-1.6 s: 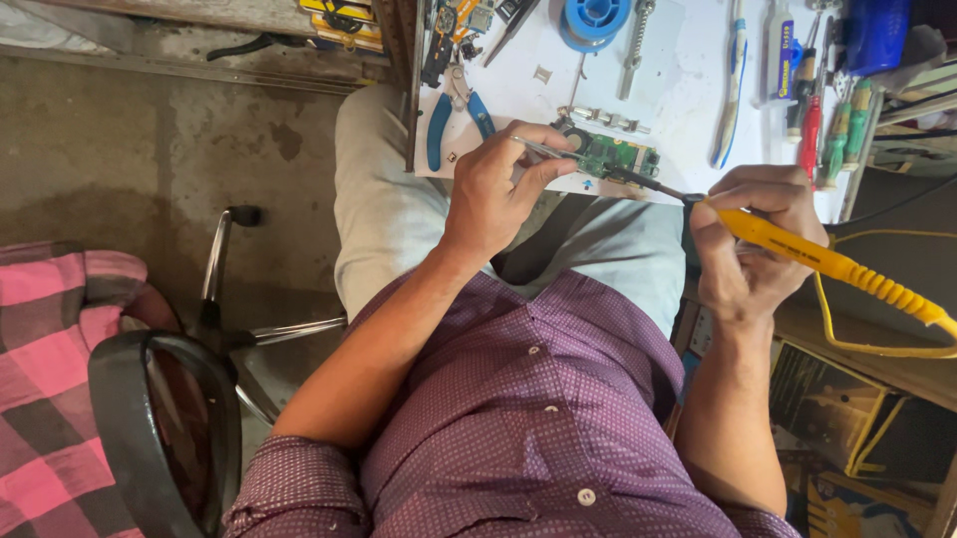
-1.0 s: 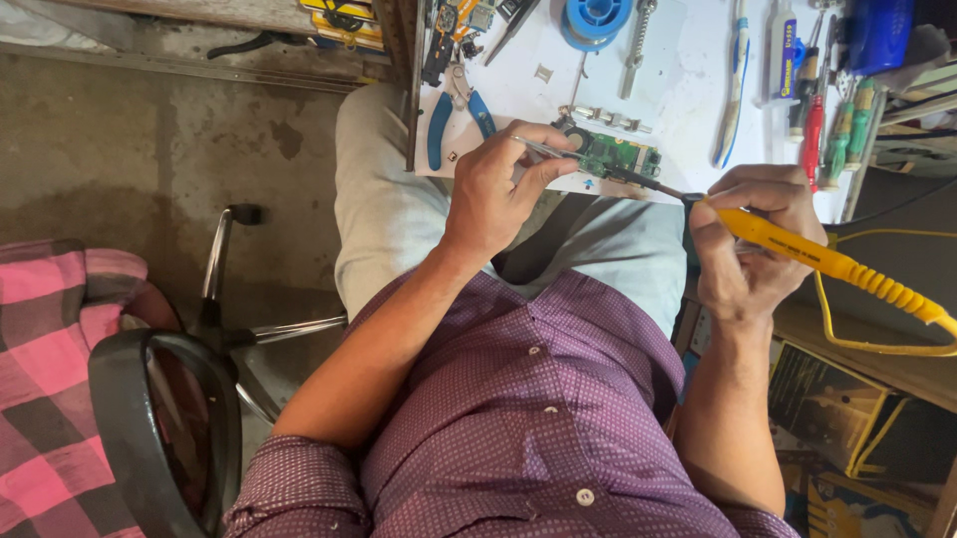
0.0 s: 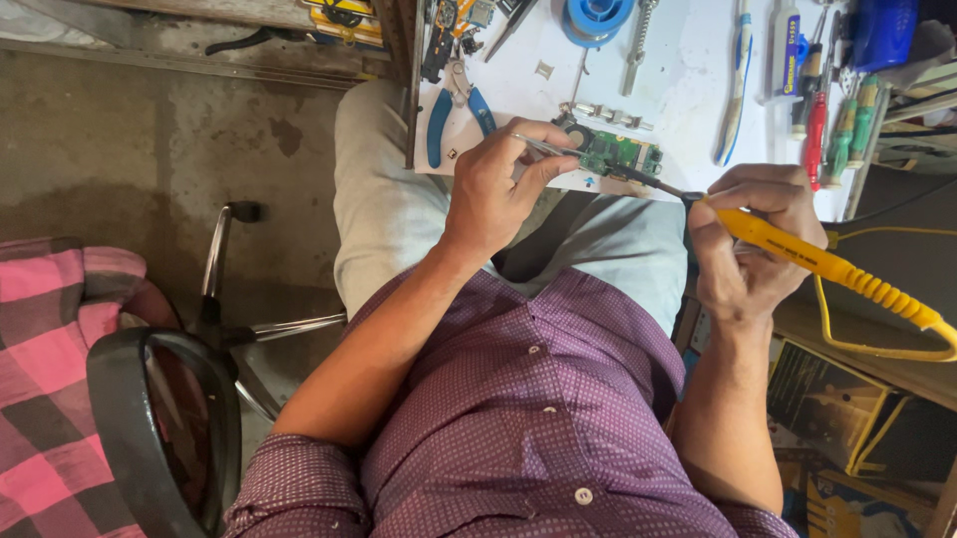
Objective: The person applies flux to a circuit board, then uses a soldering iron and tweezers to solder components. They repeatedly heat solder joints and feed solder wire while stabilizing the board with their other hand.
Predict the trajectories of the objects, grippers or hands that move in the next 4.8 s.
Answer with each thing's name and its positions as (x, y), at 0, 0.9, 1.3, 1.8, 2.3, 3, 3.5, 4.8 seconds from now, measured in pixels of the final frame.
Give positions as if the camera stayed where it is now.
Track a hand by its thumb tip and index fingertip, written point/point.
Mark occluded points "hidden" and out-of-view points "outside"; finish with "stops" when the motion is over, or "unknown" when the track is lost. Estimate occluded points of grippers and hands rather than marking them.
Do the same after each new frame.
yellow soldering iron: (770, 236) (770, 236) (770, 235) (769, 235) (768, 234) (765, 245) (766, 245) (727, 267)
right hand: (702, 204)/(721, 208) (702, 200)/(722, 203) (701, 201)/(719, 205) (701, 201)/(721, 202) (702, 202)/(721, 203) (700, 210)/(722, 209) (699, 209)/(721, 207) (672, 222)/(690, 221)

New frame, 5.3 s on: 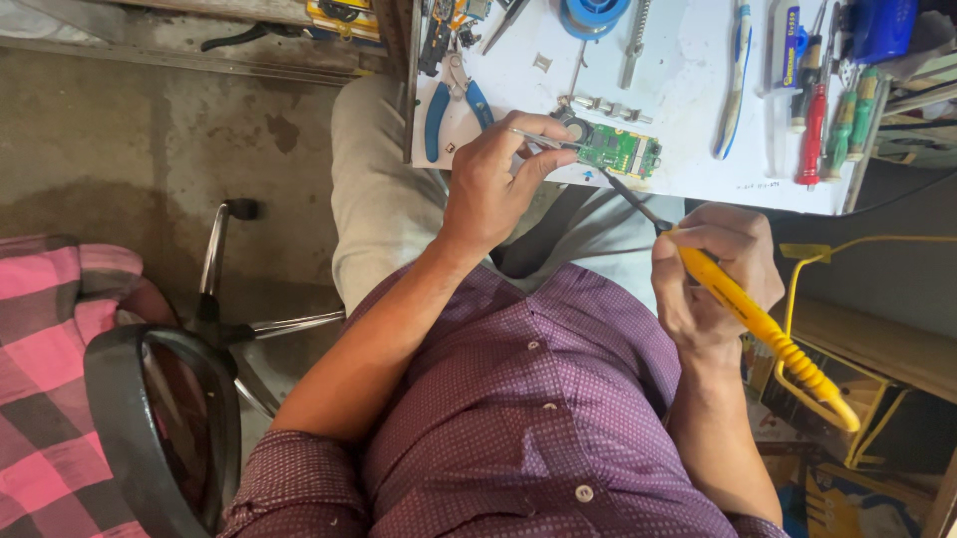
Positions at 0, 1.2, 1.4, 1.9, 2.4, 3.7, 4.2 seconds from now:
yellow soldering iron: (712, 278) (725, 254) (734, 236) (721, 245) (726, 253) stops
right hand: (662, 230)/(686, 232) (667, 210)/(690, 219) (669, 203)/(696, 215) (664, 208)/(688, 215) (671, 212)/(693, 221) (670, 210)/(689, 219) (688, 211)/(707, 217)

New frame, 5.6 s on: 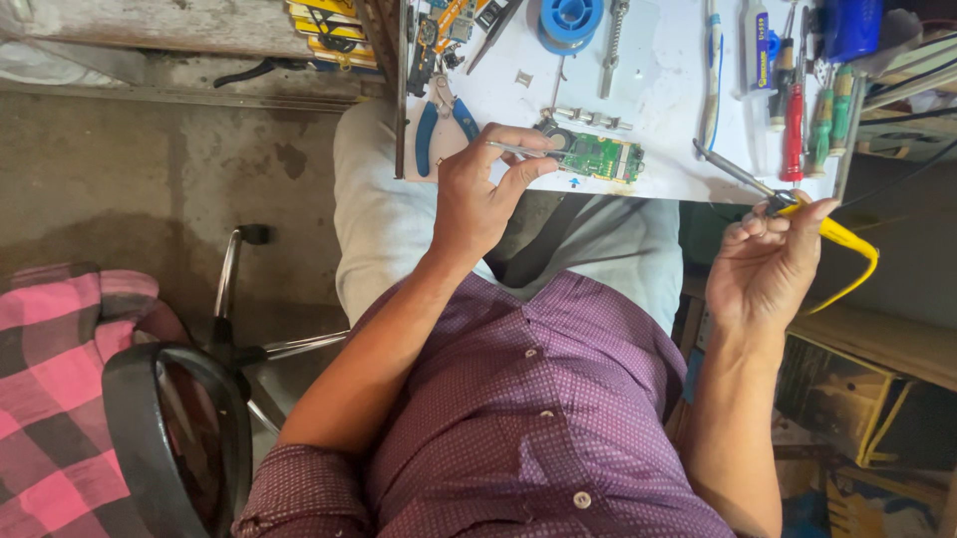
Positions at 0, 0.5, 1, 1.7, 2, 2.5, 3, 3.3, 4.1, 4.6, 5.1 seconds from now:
yellow soldering iron: (800, 211) (805, 210) (806, 210) (801, 214) (804, 220) (813, 236) (782, 253) (755, 243) (744, 243) stops
metal tweezers: (526, 151) (487, 145) (483, 114) (507, 101) (507, 106) (512, 99) (522, 80) stops
left hand: (551, 160)/(539, 143) (515, 146)/(497, 136) (499, 115)/(475, 116) (516, 117)/(501, 116) (516, 119)/(503, 118) (517, 122)/(506, 113) (562, 178)/(554, 140) (562, 185)/(562, 148) stops
right hand: (837, 210)/(796, 204) (839, 210)/(794, 221) (844, 210)/(806, 200) (839, 208)/(799, 199) (835, 211)/(807, 203) (807, 226)/(811, 221) (729, 222)/(769, 227) (692, 214)/(729, 217) (682, 211)/(714, 211) stops

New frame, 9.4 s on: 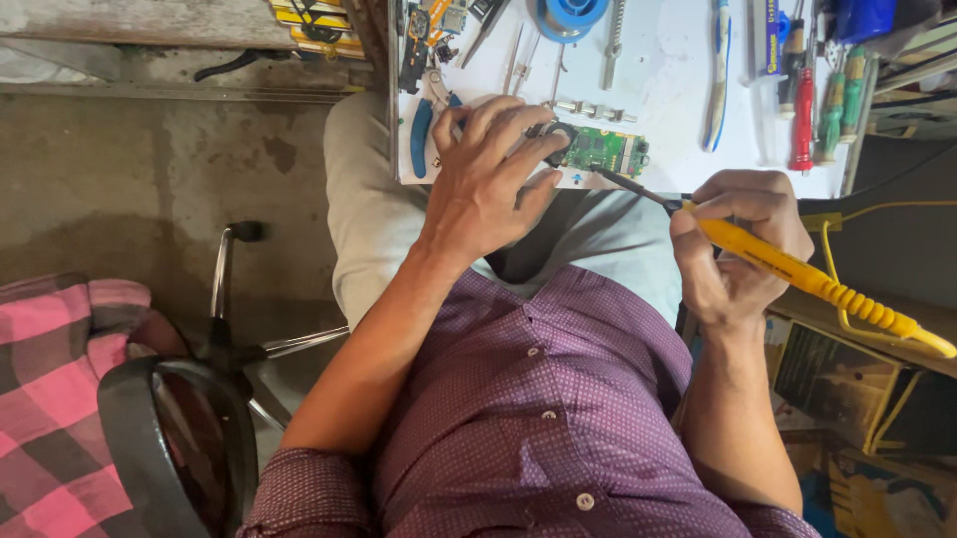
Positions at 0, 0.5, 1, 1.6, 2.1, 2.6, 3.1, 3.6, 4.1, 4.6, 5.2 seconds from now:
yellow soldering iron: (748, 248) (749, 243) (747, 244) (741, 245) (740, 243) (741, 241) (755, 243) (798, 232) (773, 234) (737, 229) (745, 231)
metal tweezers: (516, 72) (516, 72) (516, 72) (516, 72) (516, 72) (516, 72) (516, 72) (516, 72) (516, 72) (516, 72) (482, 94)
left hand: (556, 177)/(559, 141) (557, 179)/(559, 140) (557, 179)/(559, 140) (556, 179)/(558, 140) (556, 177)/(558, 138) (554, 174)/(558, 137) (555, 174)/(558, 137) (544, 157)/(548, 122) (476, 142)/(469, 127) (519, 126)/(493, 124) (486, 107)/(472, 107)
right hand: (677, 207)/(707, 213) (678, 205)/(710, 205) (677, 204)/(707, 204) (674, 206)/(698, 209) (673, 204)/(698, 209) (673, 202)/(699, 207) (686, 206)/(712, 205) (810, 228)/(812, 214) (801, 234)/(772, 213) (767, 218)/(734, 231) (760, 236)/(746, 223)

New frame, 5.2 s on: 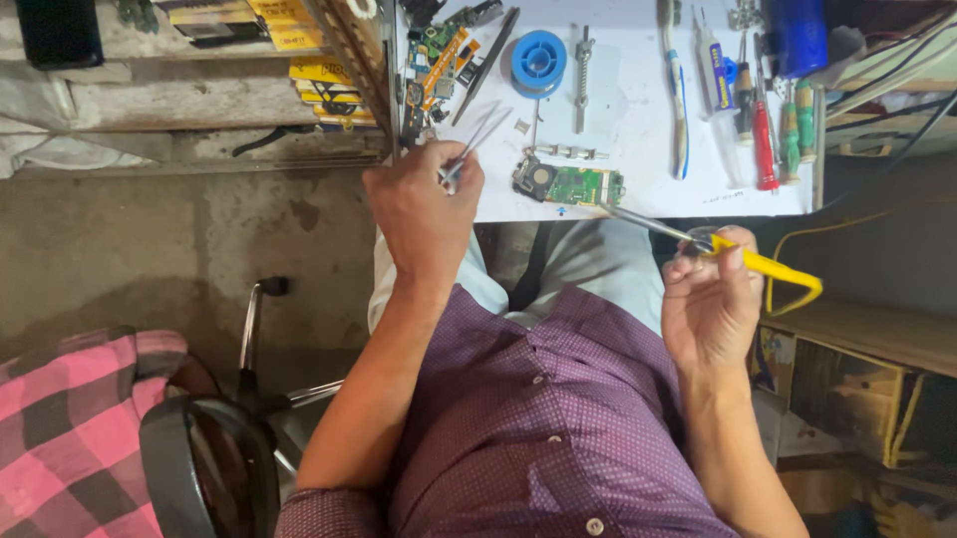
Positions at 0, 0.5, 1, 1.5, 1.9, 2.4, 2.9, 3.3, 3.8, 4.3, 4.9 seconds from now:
yellow soldering iron: (725, 248) (779, 265) (752, 249) (732, 257) (727, 260) stops
metal tweezers: (471, 143) (427, 145) (485, 174) (502, 192) (526, 199) stops
left hand: (476, 154)/(464, 155) (395, 134)/(398, 122) (494, 179)/(479, 160) (527, 196)/(509, 183) (548, 202)/(533, 189) stops
right hand: (739, 251)/(725, 241) (752, 249)/(782, 252) (699, 227)/(729, 230) (677, 232)/(702, 232) stops

